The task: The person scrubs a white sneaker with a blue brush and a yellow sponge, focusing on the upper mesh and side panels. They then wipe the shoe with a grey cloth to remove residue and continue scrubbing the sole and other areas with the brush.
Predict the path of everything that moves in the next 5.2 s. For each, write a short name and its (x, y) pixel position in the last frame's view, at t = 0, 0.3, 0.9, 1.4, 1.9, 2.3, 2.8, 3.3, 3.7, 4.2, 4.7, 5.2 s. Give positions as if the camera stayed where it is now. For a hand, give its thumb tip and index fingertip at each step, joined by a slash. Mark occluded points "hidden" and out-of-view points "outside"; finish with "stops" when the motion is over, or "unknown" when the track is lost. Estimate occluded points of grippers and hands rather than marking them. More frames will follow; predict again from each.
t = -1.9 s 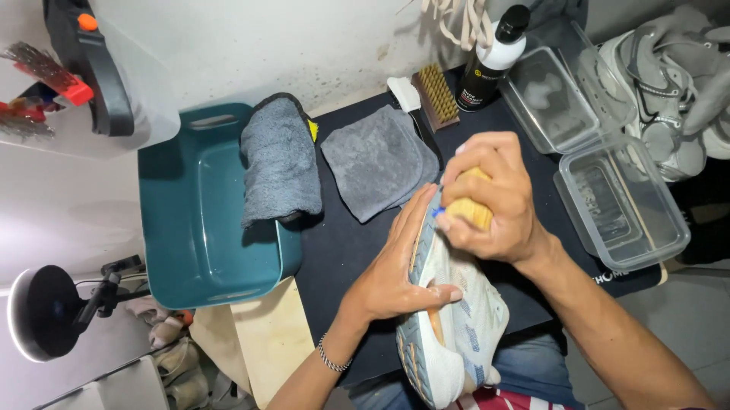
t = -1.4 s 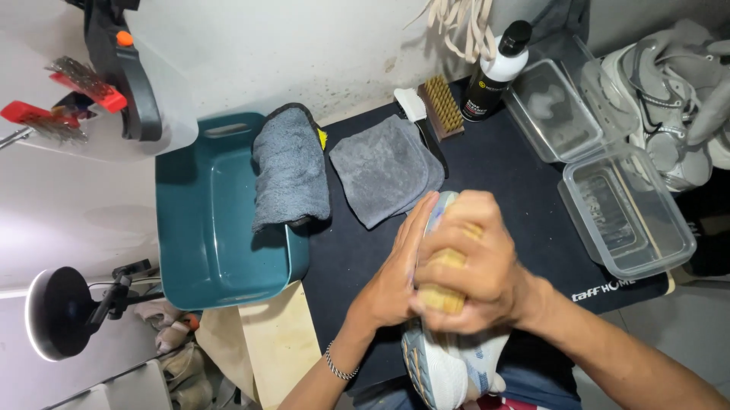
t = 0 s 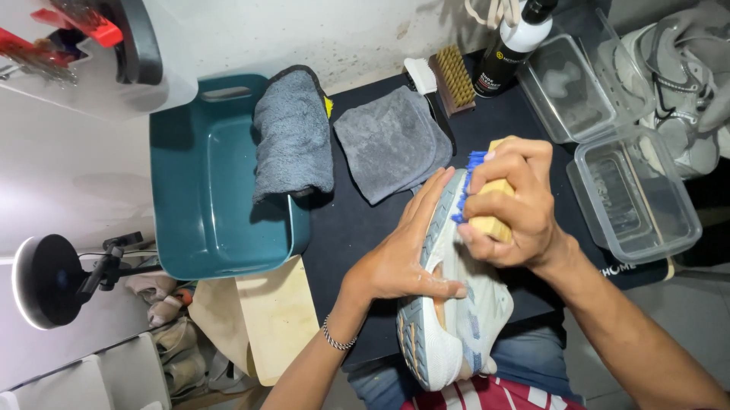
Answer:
white sneaker with blue-grey sole: (453, 285) (452, 283) (445, 300) (444, 304) (452, 297) (455, 285) (458, 287) (444, 299) (436, 292) (440, 299) (444, 286) (439, 289)
wooden brush with blue bristles: (484, 194) (484, 185) (468, 243) (462, 245) (472, 211) (484, 179) (490, 167) (471, 236) (467, 260) (468, 244) (478, 201) (471, 234)
left hand: (467, 296)/(448, 173) (466, 296)/(447, 175) (463, 291)/(447, 175) (464, 279)/(448, 176) (469, 283)/(448, 179) (471, 286)/(450, 178) (473, 295)/(454, 176) (459, 305)/(445, 176) (453, 292)/(447, 177) (460, 293)/(445, 181) (454, 304)/(442, 178) (445, 298)/(444, 182)
right hand: (464, 225)/(468, 212) (457, 230)/(462, 217) (436, 298)/(443, 280) (421, 286)/(435, 276) (434, 232)/(446, 229) (454, 201)/(464, 200) (468, 169)/(475, 173) (444, 293)/(446, 267) (434, 309)/(443, 300) (440, 284)/(450, 269) (453, 240)/(469, 229) (450, 290)/(451, 275)

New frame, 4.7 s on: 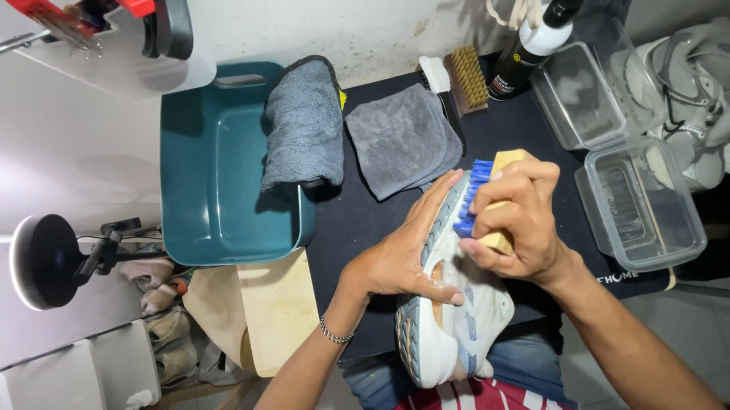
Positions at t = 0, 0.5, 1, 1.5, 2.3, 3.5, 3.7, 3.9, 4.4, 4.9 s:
white sneaker with blue-grey sole: (452, 285) (447, 288) (442, 292) (459, 285) (460, 285) (451, 302) (453, 301) (452, 297) (459, 288) (462, 287)
wooden brush with blue bristles: (492, 202) (483, 235) (473, 257) (503, 174) (503, 186) (485, 224) (494, 211) (487, 217) (513, 168) (508, 170)
left hand: (461, 303)/(455, 177) (452, 297)/(457, 181) (462, 301)/(462, 181) (473, 300)/(467, 180) (473, 293)/(463, 180) (477, 287)/(464, 182) (473, 280)/(465, 184) (467, 285)/(462, 183) (477, 301)/(468, 184) (477, 298)/(468, 183)
right hand: (465, 239)/(481, 229) (459, 289)/(459, 274) (438, 311)/(454, 298) (500, 167)/(493, 179) (485, 206)/(485, 207) (427, 277)/(447, 266) (433, 265)/(450, 254) (445, 257)/(458, 251) (486, 185)/(488, 190) (493, 186)/(490, 191)

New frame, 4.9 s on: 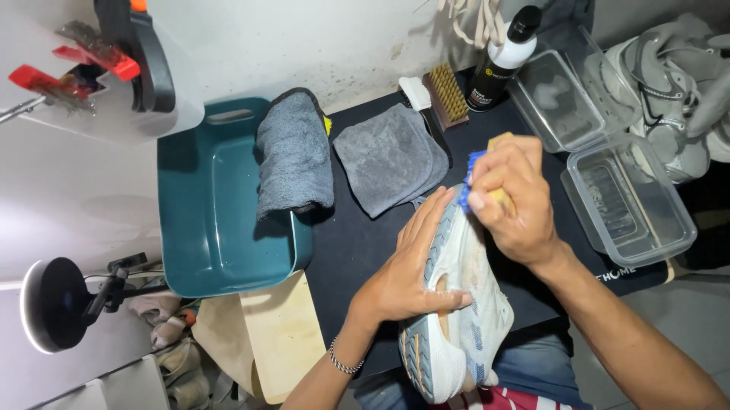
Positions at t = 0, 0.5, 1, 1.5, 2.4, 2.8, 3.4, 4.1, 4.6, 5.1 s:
white sneaker with blue-grey sole: (456, 296) (445, 298) (443, 295) (455, 295) (455, 297) (454, 299) (443, 307) (448, 312) (446, 314) (460, 297)
wooden brush with blue bristles: (488, 179) (476, 254) (475, 257) (493, 181) (489, 189) (489, 195) (472, 252) (480, 236) (464, 262) (491, 180)
left hand: (472, 305)/(453, 194) (464, 299)/(448, 194) (461, 296)/(449, 194) (471, 304)/(453, 195) (475, 300)/(453, 195) (474, 302)/(451, 195) (468, 300)/(452, 195) (458, 285)/(454, 195) (459, 289)/(452, 195) (474, 301)/(451, 195)
right hand: (474, 196)/(474, 200) (456, 311)/(456, 294) (452, 317)/(460, 296) (484, 191)/(485, 199) (460, 206)/(470, 210) (457, 208)/(469, 218) (436, 292)/(450, 291) (445, 267)/(460, 270) (425, 291)/(439, 288) (480, 168)/(484, 192)

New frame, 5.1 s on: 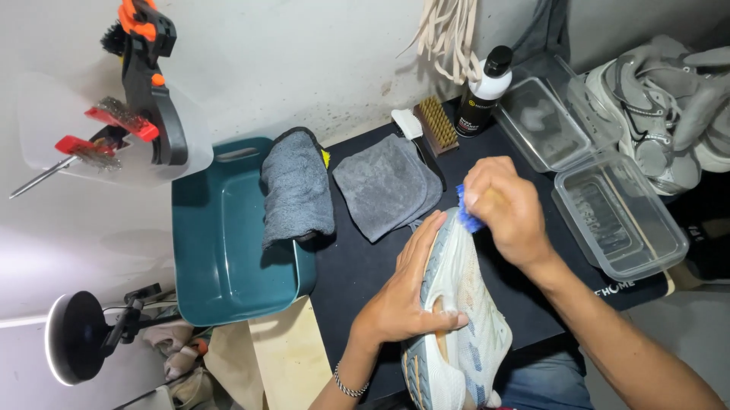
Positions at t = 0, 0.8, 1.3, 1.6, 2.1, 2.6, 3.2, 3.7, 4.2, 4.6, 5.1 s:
white sneaker with blue-grey sole: (455, 317) (453, 319) (443, 329) (451, 334) (441, 329) (449, 326) stops
wooden brush with blue bristles: (478, 204) (472, 212) (448, 281) (464, 240) (447, 294) (467, 250) (474, 225) (474, 201) (485, 213) (479, 205) (480, 218)
left hand: (468, 321)/(442, 219) (466, 319)/(441, 219) (454, 308)/(442, 219) (462, 319)/(440, 222) (466, 328)/(440, 220) (462, 318)/(440, 220) (470, 319)/(442, 219) stops
right hand: (467, 193)/(473, 215) (447, 228)/(456, 235) (419, 310)/(428, 315) (425, 270)/(446, 270) (414, 348)/(419, 337) (449, 298)/(452, 285) (451, 260)/(455, 253) (479, 185)/(468, 198) (476, 253)/(475, 243) (490, 194)/(485, 210) (457, 244)/(465, 239)

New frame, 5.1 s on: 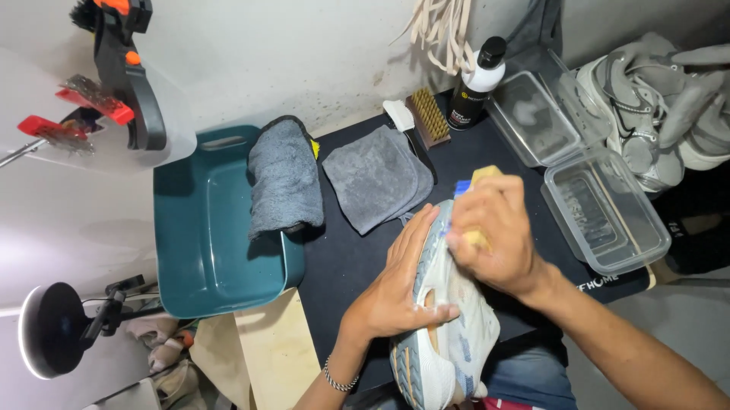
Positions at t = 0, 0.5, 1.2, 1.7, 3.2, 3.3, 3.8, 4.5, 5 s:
wooden brush with blue bristles: (472, 210) (474, 226) (470, 219) (447, 261) (439, 286) (448, 263) (465, 236) (464, 280) (470, 203)
left hand: (460, 311)/(433, 214) (463, 320)/(433, 216) (463, 315)/(434, 213) (452, 314)/(433, 214) (455, 319)/(433, 213) (447, 315)/(433, 211) (459, 314)/(435, 213) (442, 314)/(434, 213) (459, 314)/(435, 214)
right hand: (449, 236)/(457, 231) (441, 258)/(453, 256) (435, 249)/(449, 247) (413, 314)/(420, 301) (408, 341)/(420, 332) (431, 318)/(434, 301) (451, 278)/(454, 267) (443, 334)/(451, 318) (458, 217)/(460, 221)

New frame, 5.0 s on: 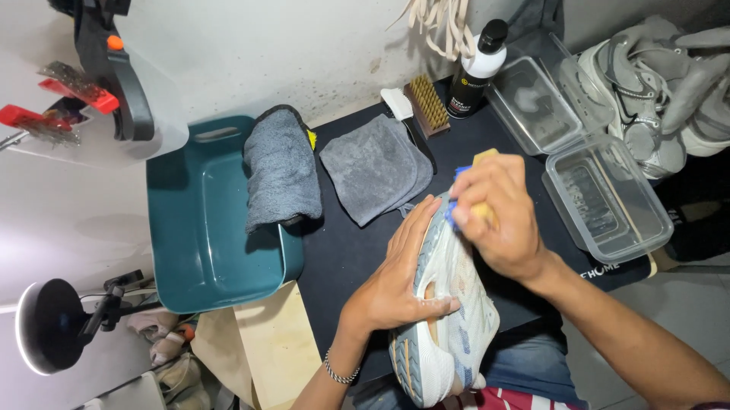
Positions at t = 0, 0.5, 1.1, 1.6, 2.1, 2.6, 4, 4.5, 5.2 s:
white sneaker with blue-grey sole: (443, 303) (432, 310) (446, 304) (454, 295) (462, 291) (455, 301) (449, 309) stops
wooden brush with blue bristles: (472, 192) (449, 266) (474, 212) (508, 163) (487, 181) (476, 219) (467, 225) (473, 197) (463, 231)
left hand: (461, 305)/(435, 205) (456, 310)/(439, 206) (464, 300)/(439, 200) (462, 303)/(423, 195) (468, 292)/(433, 198) (464, 297)/(431, 199) (450, 297)/(433, 206) (450, 321)/(432, 204) (449, 310)/(431, 208)
right hand: (460, 207)/(461, 211) (413, 314)/(426, 303) (471, 219)/(456, 217) (550, 132)/(490, 148) (493, 162)/(467, 177) (453, 242)/(457, 230) (430, 251)/(444, 240) (443, 211)/(452, 206) (424, 270)/(434, 255)

